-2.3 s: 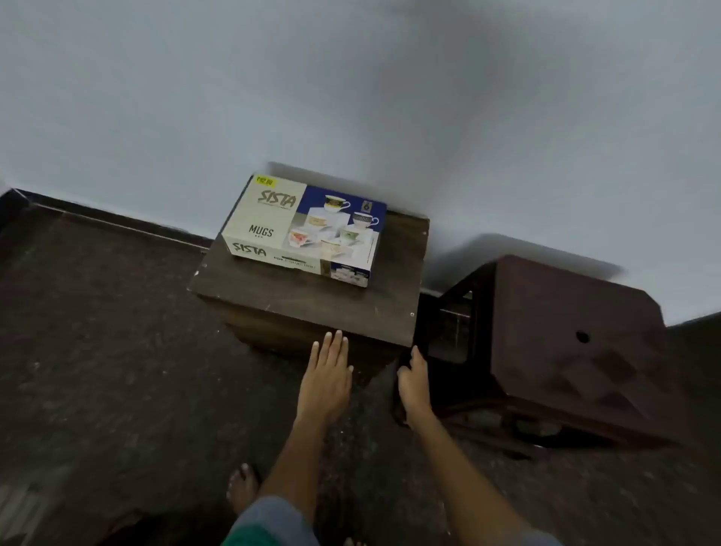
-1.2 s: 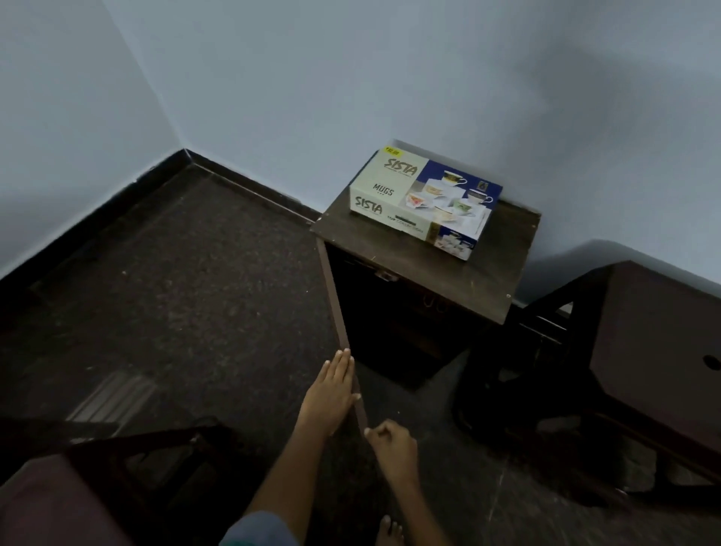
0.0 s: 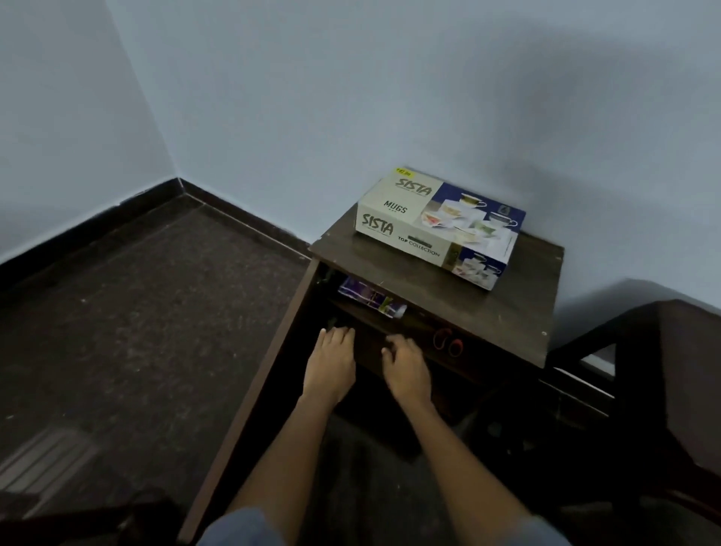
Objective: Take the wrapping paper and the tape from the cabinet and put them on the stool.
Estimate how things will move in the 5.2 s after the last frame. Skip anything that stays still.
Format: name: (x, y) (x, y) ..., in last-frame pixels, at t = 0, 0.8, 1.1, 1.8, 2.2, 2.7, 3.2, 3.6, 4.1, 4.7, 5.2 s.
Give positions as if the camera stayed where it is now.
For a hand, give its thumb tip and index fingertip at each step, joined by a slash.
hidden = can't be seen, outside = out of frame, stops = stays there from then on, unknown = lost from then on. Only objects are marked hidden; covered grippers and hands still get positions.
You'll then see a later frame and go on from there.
purple patterned wrapping paper: (372, 297) (381, 288) (373, 304) (370, 399) (437, 359) outside outside outside stops
white gift card with gold print: hidden (376, 287) (371, 308) (369, 410) (433, 373) outside outside stops
left hand: (352, 349)/(353, 319) (353, 303)/(334, 291) (351, 315)/(332, 319) (340, 449)/(336, 436) (405, 413)/(386, 395) (703, 409)/(673, 394) outside/(697, 392) (557, 390)/(518, 366) (402, 344)/(386, 325) (440, 318)/(404, 276) (434, 322)/(399, 283)
right hand: (384, 346)/(386, 335) (399, 300)/(404, 302) (386, 316)/(390, 314) (402, 431)/(404, 408) (484, 401)/(494, 385) outside outside (696, 441)/(696, 431) (454, 344)/(454, 337) (437, 332)/(451, 321) (445, 337)/(457, 327)

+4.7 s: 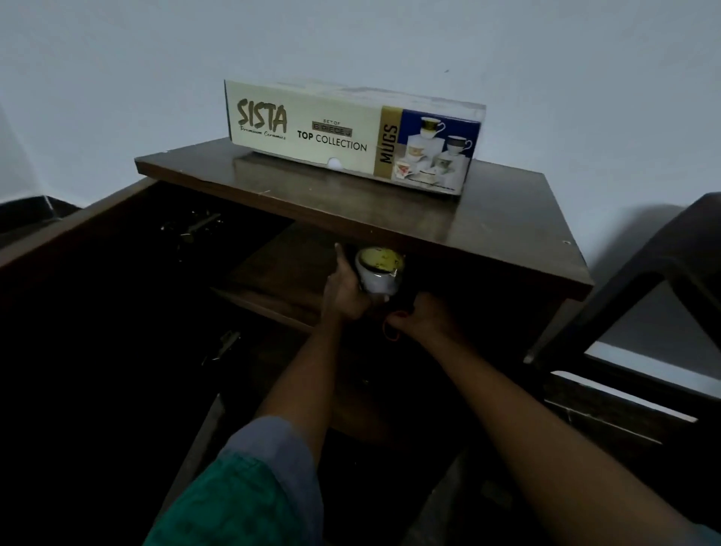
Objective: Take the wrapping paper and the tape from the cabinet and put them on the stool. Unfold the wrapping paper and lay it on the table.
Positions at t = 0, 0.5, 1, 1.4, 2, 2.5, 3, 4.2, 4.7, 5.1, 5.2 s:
brown wooden cabinet door: (96, 349) (96, 349) (96, 349) (96, 349) (96, 349) (96, 349) (96, 349) (206, 317) (287, 291) (316, 244) (314, 233)
clear tape roll with yellow core: (380, 270) (367, 276) (294, 290) (223, 21) outside outside outside stops
red-handled scissors: (394, 323) (404, 319) (382, 342) (623, 214) outside outside outside stops
left hand: (391, 298)/(332, 244) (382, 302)/(322, 250) (337, 321)/(224, 272) unknown
right hand: (388, 317)/(408, 302) (401, 319)/(417, 305) (371, 350)/(381, 326) unknown

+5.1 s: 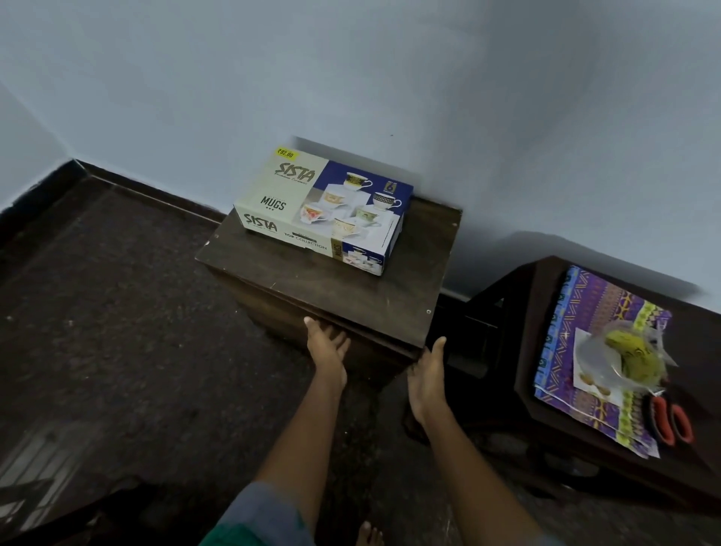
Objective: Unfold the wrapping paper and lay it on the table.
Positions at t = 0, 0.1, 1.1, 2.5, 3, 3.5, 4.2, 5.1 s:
purple patterned wrapping paper: (597, 357) (597, 357) (597, 357) (597, 357) (597, 357) (597, 357) (597, 357) (550, 327)
clear tape roll with yellow core: (625, 358) (625, 358) (625, 358) (625, 358) (625, 358) (625, 358) (625, 358) (605, 346)
left hand: (310, 317)/(320, 321) (314, 311)/(324, 317) (281, 188)/(286, 159) (313, 200)/(314, 191) (302, 204)/(305, 202) (306, 208)/(310, 197) (526, 358)/(525, 338) (526, 359)/(518, 350)
right hand: (440, 337)/(419, 336) (446, 330)/(419, 329) (352, 204)/(369, 191) (372, 194)/(375, 201) (366, 219)/(372, 213) (362, 222)/(369, 210) (588, 408)/(611, 400) (565, 361)/(614, 368)

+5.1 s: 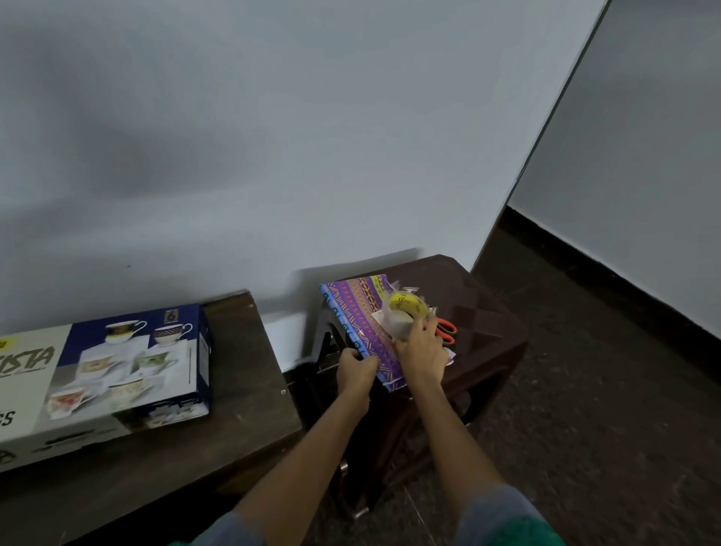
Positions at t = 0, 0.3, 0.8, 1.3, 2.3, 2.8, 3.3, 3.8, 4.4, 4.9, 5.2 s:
purple patterned wrapping paper: (372, 326) (372, 323) (328, 332) (256, 353) (41, 469) (25, 508) (49, 522) (91, 469) (138, 445) (117, 439) (150, 426)
left hand: (375, 360)/(366, 358) (374, 349)/(370, 340) (300, 358)/(301, 346) (211, 393)/(213, 377) outside outside outside outside (55, 490)/(36, 436) (28, 359)/(131, 347) (235, 425)/(241, 382)
right hand: (396, 340)/(419, 320) (400, 333)/(419, 316) (401, 337)/(418, 310) (300, 367)/(306, 369) outside outside outside (138, 317)/(142, 319) (247, 354)/(236, 359) (249, 375)/(251, 370) (275, 318)/(243, 332)

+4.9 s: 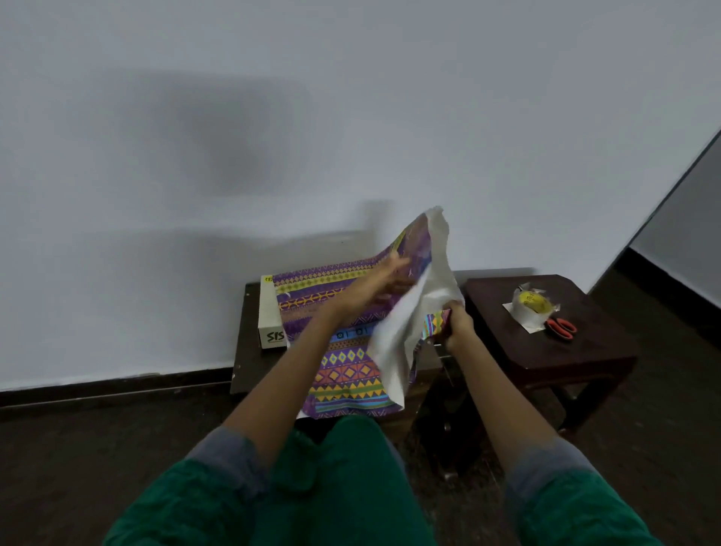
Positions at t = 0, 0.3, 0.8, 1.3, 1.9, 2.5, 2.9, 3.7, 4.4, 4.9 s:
purple patterned wrapping paper: (363, 326) (376, 326) (385, 323) (393, 322) (365, 387) (323, 402) (325, 401) (317, 439) (375, 442) (375, 478)
left hand: (396, 258)/(414, 268) (445, 322)/(438, 308) (341, 347)/(318, 335) (312, 379)/(282, 390) (233, 434)/(240, 430) (301, 444)/(296, 410) (319, 480)/(313, 466) (351, 396)/(346, 388) (299, 396)/(275, 390) (280, 422)/(277, 408)
right hand: (440, 307)/(438, 307) (474, 271)/(443, 281) (473, 300)/(471, 293) (483, 302)/(480, 302) (474, 363)/(472, 360) (408, 367)/(409, 345) (358, 418)/(348, 417) (396, 389)/(404, 420) (446, 421)/(448, 431) (451, 386)/(452, 386)

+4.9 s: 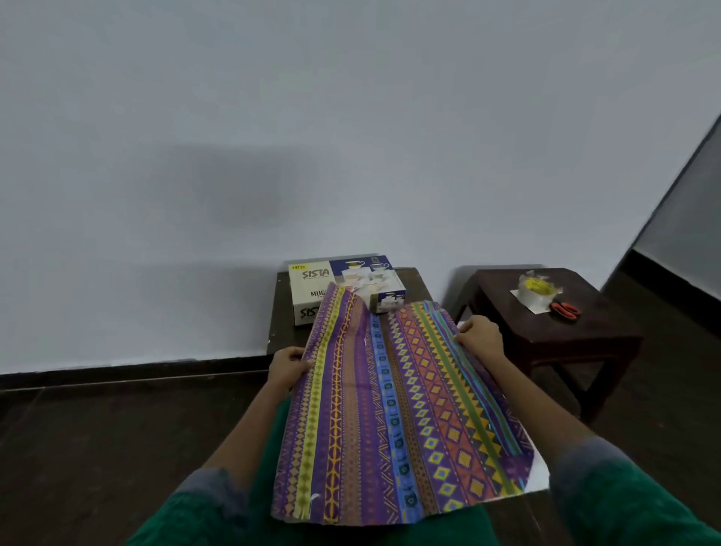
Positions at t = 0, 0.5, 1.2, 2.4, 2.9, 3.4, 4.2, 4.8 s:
purple patterned wrapping paper: (392, 411) (399, 407) (397, 411) (361, 421) (354, 417) (347, 410) stops
left hand: (311, 367)/(308, 357) (326, 362)/(321, 353) (320, 342)/(324, 339) (354, 365)/(340, 387) (292, 398)/(302, 372) (336, 404)/(320, 374) (297, 287)/(290, 304) (323, 294)/(317, 310)
right hand: (458, 338)/(459, 339) (449, 315)/(459, 321) (368, 322)/(363, 319) (431, 368)/(436, 351) (460, 354)/(459, 343) (364, 367)/(365, 346) (389, 278)/(394, 294) (359, 281)/(384, 294)

